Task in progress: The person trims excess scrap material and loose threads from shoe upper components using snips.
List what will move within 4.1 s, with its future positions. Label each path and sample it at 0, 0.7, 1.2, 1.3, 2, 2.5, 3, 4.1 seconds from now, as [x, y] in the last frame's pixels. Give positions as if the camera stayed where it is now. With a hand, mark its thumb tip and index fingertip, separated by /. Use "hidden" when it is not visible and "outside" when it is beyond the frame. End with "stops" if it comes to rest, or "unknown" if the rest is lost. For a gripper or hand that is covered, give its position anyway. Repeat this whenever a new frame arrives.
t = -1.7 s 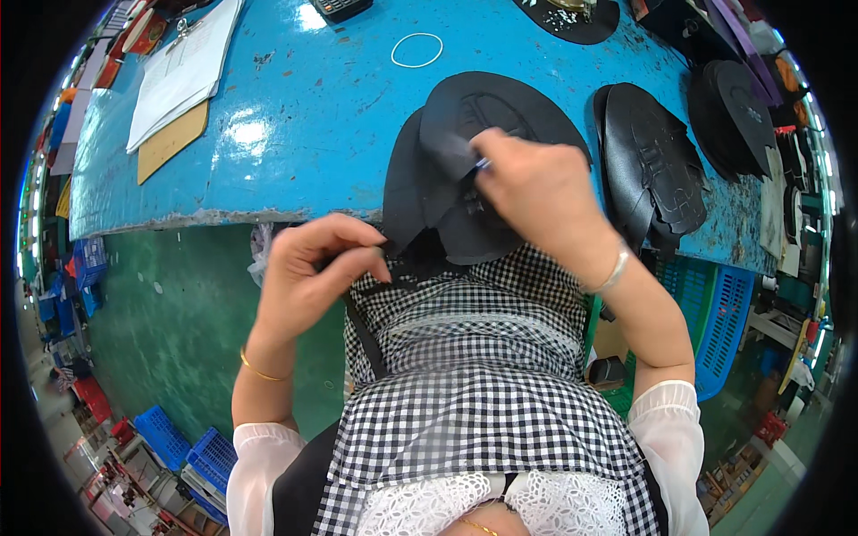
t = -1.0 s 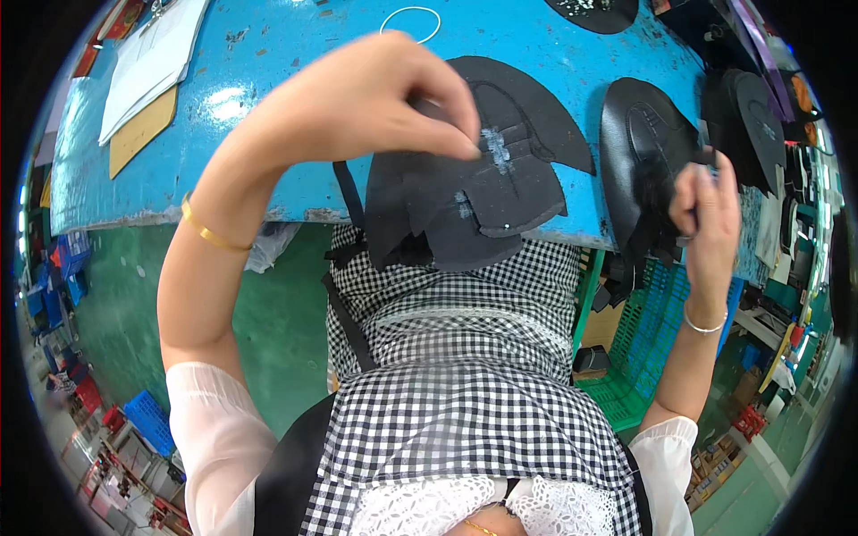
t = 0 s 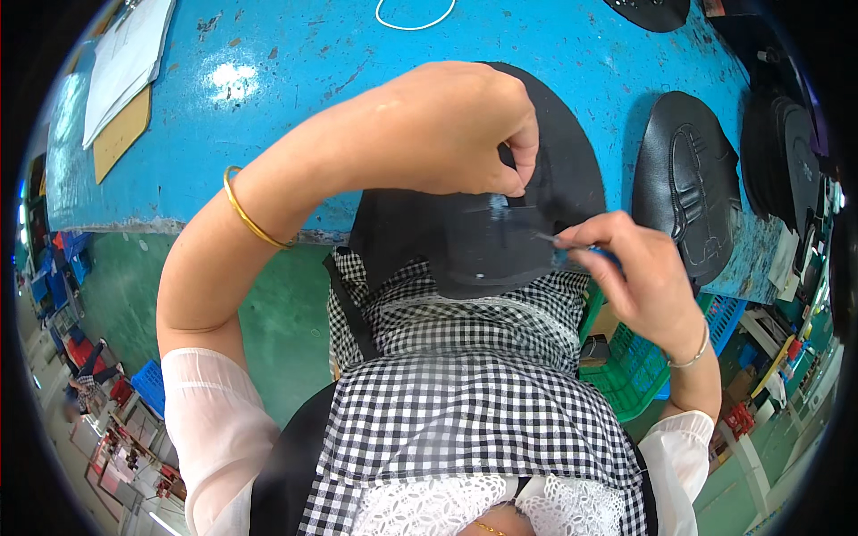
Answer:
blue-handled thread snips: [579, 247] [588, 213] [545, 223] [543, 223] [549, 174] [475, 235] [493, 229] [532, 217]
black tape strip: [507, 157] [501, 182] [505, 183] [500, 167] [496, 141] [516, 78] [346, 197] [467, 146]
black shoe upper piece: [512, 194] [503, 194] [506, 197] [504, 197] [500, 191] [487, 161] [713, 152] [677, 170]
black shoe upper piece: [389, 234] [389, 234] [389, 234] [389, 234] [389, 234] [389, 234] [389, 234] [468, 198]
left hand: [502, 182]/[503, 168] [497, 201]/[496, 192] [502, 188]/[501, 163] [492, 172]/[489, 142] [482, 151]/[488, 136] [493, 85]/[491, 90] [456, 126]/[450, 120] [463, 157]/[452, 141]
right hand: [580, 250]/[585, 235] [584, 223]/[588, 213] [556, 226]/[565, 219] [558, 226]/[567, 220] [538, 184]/[561, 163] [499, 237]/[496, 197] [755, 206]/[747, 170] [537, 218]/[544, 210]

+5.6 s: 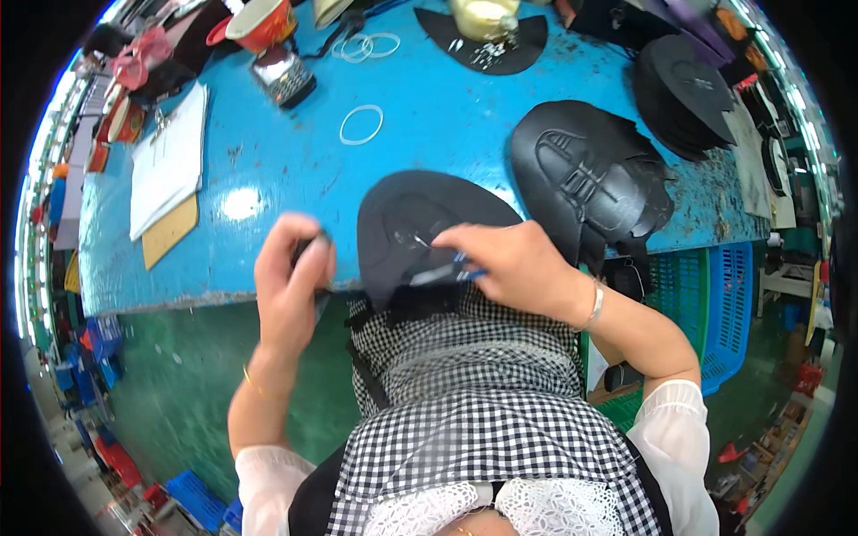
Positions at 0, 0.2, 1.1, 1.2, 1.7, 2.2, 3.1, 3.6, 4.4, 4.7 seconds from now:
blue-handled thread snips: [453, 273] [586, 198] [653, 186] [632, 199] [597, 240] [613, 172] stops
black tape strip: [316, 255] [373, 336] hidden hidden hidden hidden hidden hidden [341, 344] [341, 344]
black shoe upper piece: [426, 230] [494, 125] hidden hidden hidden hidden hidden hidden hidden hidden
stack of black shoe uppers: [590, 184] [590, 184] [571, 202] [555, 219] [501, 253] [470, 200] [456, 181] [479, 239] [461, 197] [460, 191]
left hand: [327, 237]/[329, 235] [391, 341]/[394, 328] [540, 212]/[513, 124] [518, 244]/[492, 153] [456, 305]/[438, 206] [429, 261]/[422, 187] [436, 270]/[336, 165] [456, 289]/[358, 173] [338, 167]/[337, 158] [334, 147]/[333, 138]
right hand: [467, 268]/[439, 235] [580, 174]/[578, 143] [634, 187]/[626, 167] [614, 200]/[605, 175] [566, 254]/[549, 243] [604, 193]/[624, 150] [499, 248]/[545, 158] [587, 193]/[580, 154] [505, 190]/[520, 165] [522, 191]/[548, 151]

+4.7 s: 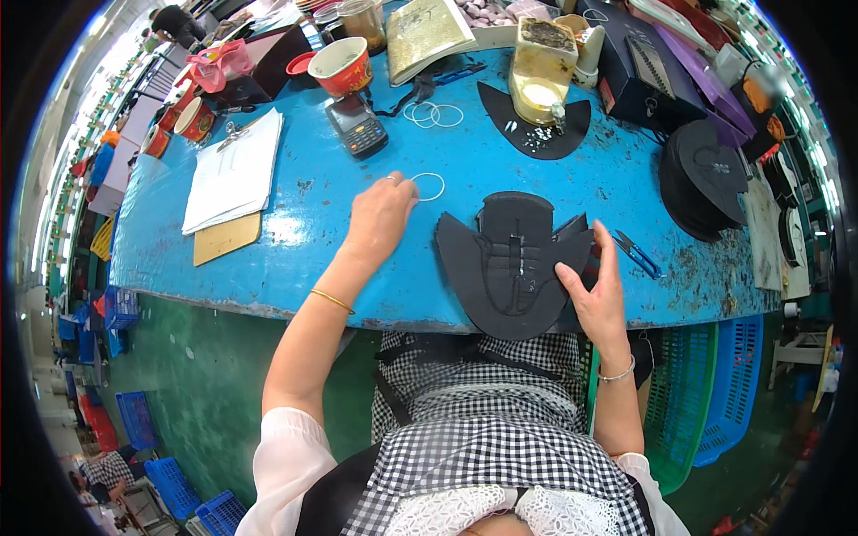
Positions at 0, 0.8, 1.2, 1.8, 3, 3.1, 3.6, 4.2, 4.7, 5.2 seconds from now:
stack of black shoe uppers: [515, 264] [515, 264] [515, 264] [515, 269] [495, 247] stops
white rubber band: [426, 186] [508, 297] [530, 267] [494, 244] [498, 261] [499, 258] [493, 240] stops
white rubber band: [448, 115] [448, 115] [448, 115] [448, 115] [448, 115] [448, 115] [449, 124] [537, 258] [533, 264] [480, 218]
left hand: [412, 200]/[412, 191] [499, 294]/[515, 293] [498, 249]/[535, 225] [523, 225]/[499, 171] [481, 194]/[481, 175] [464, 162]/[461, 142] [446, 131]/[443, 126] [515, 255]/[524, 243] [510, 243]/[526, 231] [501, 185]/[470, 116]
right hand: [563, 264]/[588, 232] [513, 295]/[517, 277] [544, 304]/[542, 305] [501, 300]/[496, 293] [571, 304]/[551, 284] [575, 304]/[553, 282] [581, 309]/[565, 281] [564, 282]/[560, 277] [542, 288]/[541, 291] [518, 276]/[507, 275]

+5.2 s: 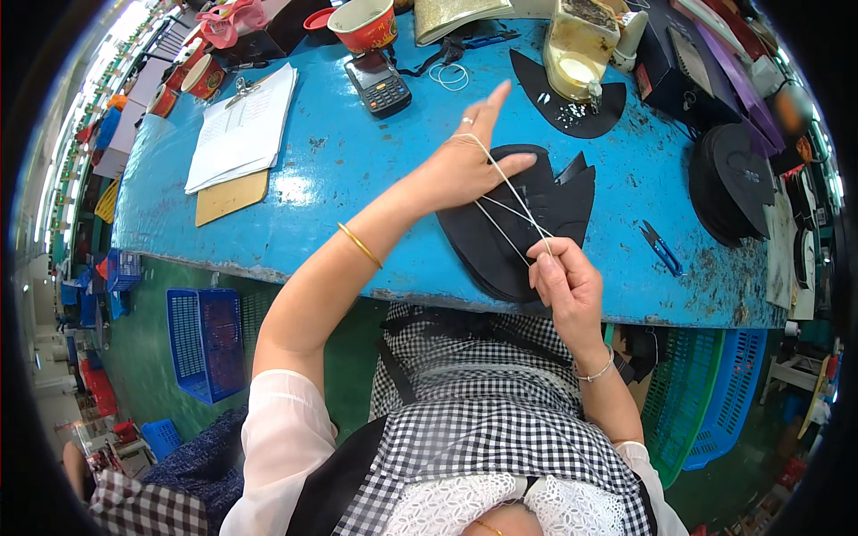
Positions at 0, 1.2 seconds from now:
stack of black shoe uppers: [519, 224] [495, 268]
white rubber band: [507, 210] [505, 305]
white rubber band: [507, 192] [510, 317]
left hand: [531, 158]/[503, 82] [475, 296]/[475, 225]
right hand: [542, 258]/[530, 255] [602, 275]/[589, 257]

